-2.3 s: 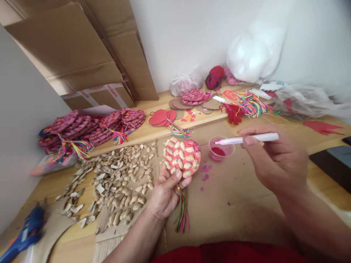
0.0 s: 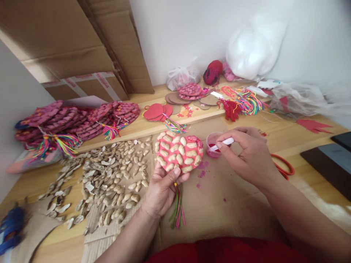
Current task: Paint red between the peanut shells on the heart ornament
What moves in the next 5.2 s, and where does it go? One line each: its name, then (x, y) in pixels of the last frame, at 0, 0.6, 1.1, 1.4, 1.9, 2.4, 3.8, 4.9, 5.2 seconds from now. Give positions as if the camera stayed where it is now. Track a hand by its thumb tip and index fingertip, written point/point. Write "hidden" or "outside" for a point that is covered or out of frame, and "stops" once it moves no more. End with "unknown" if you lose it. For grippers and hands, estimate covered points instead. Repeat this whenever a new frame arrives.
white paint pen with pink tip: (222, 144) (226, 146) (231, 149) (230, 149) (230, 150) (231, 146) (221, 153) stops

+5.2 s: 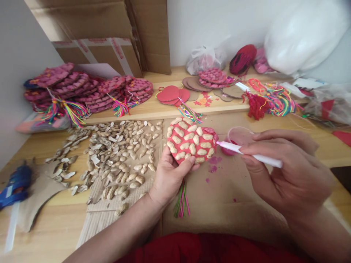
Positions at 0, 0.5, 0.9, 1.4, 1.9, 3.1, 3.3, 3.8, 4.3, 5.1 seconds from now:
white paint pen with pink tip: (249, 153) (250, 152) (246, 154) (258, 150) (274, 148) (282, 149) (281, 147) (285, 147) stops
left hand: (196, 156)/(184, 140) (196, 155)/(182, 140) (196, 154)/(183, 139) (193, 153)/(183, 141) (193, 156)/(184, 161) (194, 158)/(187, 156) (194, 158)/(187, 153) (195, 160)/(184, 163) (195, 160)/(178, 170) (195, 160)/(178, 170)
right hand: (242, 155)/(244, 152) (243, 155)/(245, 152) (240, 156)/(242, 154) (252, 152)/(254, 149) (269, 151)/(273, 146) (275, 150)/(281, 146) (274, 149)/(280, 145) (281, 149)/(287, 145) (277, 151)/(287, 146) (277, 151)/(288, 146)

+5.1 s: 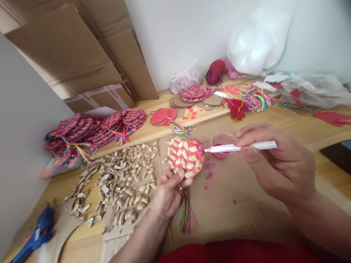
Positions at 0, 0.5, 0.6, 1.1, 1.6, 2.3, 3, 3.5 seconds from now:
white paint pen with pink tip: (240, 148) (239, 148) (240, 149) (238, 150) (235, 153) (219, 160) stops
left hand: (186, 172)/(175, 184) (185, 170)/(176, 181) (186, 170)/(176, 180) (185, 169)/(180, 167) (185, 172)/(170, 156) (185, 178)/(179, 165) (187, 179)/(183, 173) (188, 179)/(182, 171)
right hand: (239, 151)/(239, 147) (238, 153)/(238, 147) (239, 152)/(238, 147) (237, 152)/(236, 148) (234, 155)/(232, 152) (219, 162)/(216, 160) stops

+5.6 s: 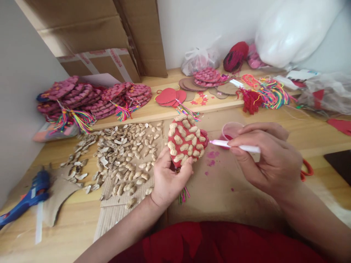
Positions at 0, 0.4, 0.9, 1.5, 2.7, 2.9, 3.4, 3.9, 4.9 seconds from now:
white paint pen with pink tip: (234, 146) (233, 147) (233, 148) (231, 147) (241, 145) (237, 144) (265, 129) (246, 131) (238, 133)
left hand: (191, 160)/(188, 155) (189, 158)/(187, 155) (190, 159)/(187, 155) (192, 159)/(189, 158) (191, 155)/(185, 153) (191, 157)/(186, 154) (191, 152)/(184, 149) (191, 152)/(187, 151) (188, 151)/(186, 152)
right hand: (231, 149)/(230, 146) (230, 150)/(230, 148) (230, 151)/(229, 149) (231, 150)/(230, 147) (237, 148)/(238, 145) (235, 147)/(235, 144) (261, 131)/(264, 128) (245, 129)/(244, 129) (238, 131)/(237, 131)

